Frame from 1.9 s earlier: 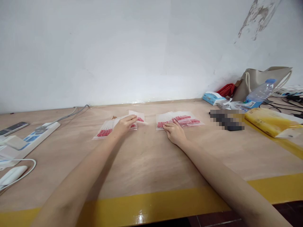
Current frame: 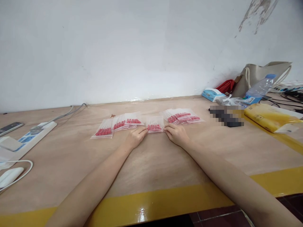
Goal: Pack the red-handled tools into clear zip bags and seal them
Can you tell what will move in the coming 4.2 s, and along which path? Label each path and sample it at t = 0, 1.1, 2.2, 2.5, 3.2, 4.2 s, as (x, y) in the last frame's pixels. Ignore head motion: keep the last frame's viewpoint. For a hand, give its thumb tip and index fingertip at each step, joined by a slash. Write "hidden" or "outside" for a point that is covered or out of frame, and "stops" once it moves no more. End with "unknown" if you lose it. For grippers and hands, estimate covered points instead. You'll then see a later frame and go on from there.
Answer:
clear zip bag of red-handled tools: (154, 124) (153, 126) (139, 116) stops
clear zip bag of red-handled tools: (171, 116) (171, 116) (162, 121) (157, 124) (160, 125) (160, 124)
left hand: (146, 132)/(149, 131) (147, 134)/(147, 136) (135, 122)/(139, 119) (135, 131)/(137, 125) (155, 133)/(157, 131) (155, 133)/(155, 135)
right hand: (166, 130)/(163, 131) (162, 130)/(162, 133) (165, 129)/(162, 130) (161, 131)/(158, 127) (163, 132)/(160, 130) (168, 129)/(167, 130)

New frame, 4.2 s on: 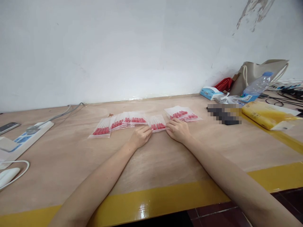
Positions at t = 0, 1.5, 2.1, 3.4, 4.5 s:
clear zip bag of red-handled tools: (157, 123) (151, 116) (146, 118) (144, 118) (144, 118)
clear zip bag of red-handled tools: (177, 112) (174, 114) (160, 121) (161, 124) (160, 125)
left hand: (153, 132)/(153, 134) (152, 122)/(155, 120) (143, 125)/(145, 121) (155, 132)/(155, 133) (154, 133)/(156, 133)
right hand: (166, 128)/(165, 129) (175, 120)/(174, 114) (163, 129)/(158, 127) (171, 130)/(169, 130) (164, 130)/(165, 132)

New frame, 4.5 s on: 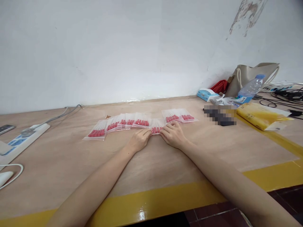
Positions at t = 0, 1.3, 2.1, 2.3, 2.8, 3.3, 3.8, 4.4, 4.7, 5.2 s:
clear zip bag of red-handled tools: (157, 126) (153, 117) stops
clear zip bag of red-handled tools: (171, 115) (170, 125) (170, 128) (170, 128) (170, 128) (170, 127) (169, 126) stops
left hand: (152, 134)/(153, 135) (153, 124)/(153, 120) (166, 136)/(165, 137) (166, 136)/(166, 135) (161, 133)/(163, 134) (161, 133)/(163, 134) (163, 134)/(165, 134) (164, 134)/(166, 134) (160, 132)/(162, 132) (166, 136)/(167, 135)
right hand: (162, 132)/(162, 134) (173, 133)/(169, 132) (174, 139)/(173, 138) (176, 136)/(174, 136) (181, 135)/(181, 138) (181, 135)/(179, 136) (167, 134)/(168, 137) (170, 134)/(168, 135) (176, 134)/(176, 134) (173, 135)/(172, 137)

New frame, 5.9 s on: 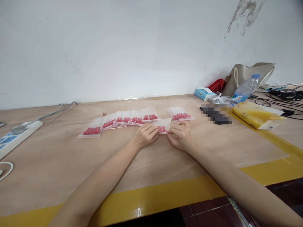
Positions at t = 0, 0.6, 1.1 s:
left hand: (159, 132)/(159, 132) (160, 133)/(160, 133) (153, 128)/(154, 129)
right hand: (168, 133)/(167, 134) (166, 132)/(163, 133) (173, 128)/(172, 130)

